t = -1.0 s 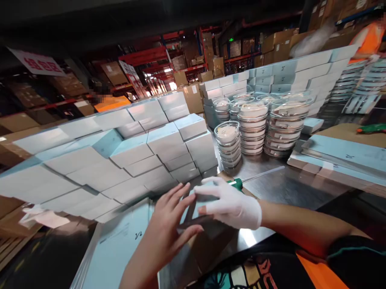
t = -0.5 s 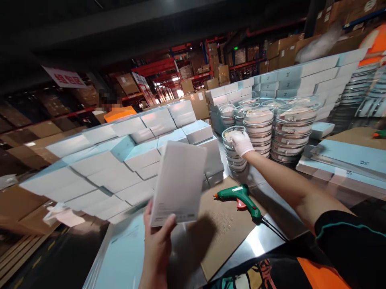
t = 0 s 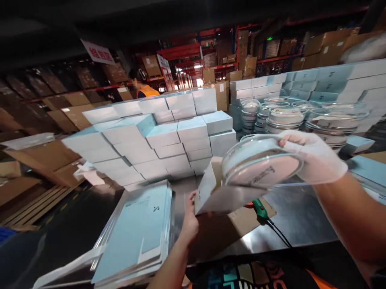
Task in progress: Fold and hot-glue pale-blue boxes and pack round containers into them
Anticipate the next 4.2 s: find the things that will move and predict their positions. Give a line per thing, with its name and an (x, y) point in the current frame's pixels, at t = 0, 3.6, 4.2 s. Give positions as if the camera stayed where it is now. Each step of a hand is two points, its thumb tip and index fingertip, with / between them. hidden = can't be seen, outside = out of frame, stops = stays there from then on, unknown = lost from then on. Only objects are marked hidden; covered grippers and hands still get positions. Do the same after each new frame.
pale-blue cardboard box: (224, 193) (212, 210) (219, 211)
green hot glue gun: (259, 210) hidden (224, 183)
left hand: (212, 211)/(198, 192) (195, 197)/(195, 191) (206, 207)/(203, 194)

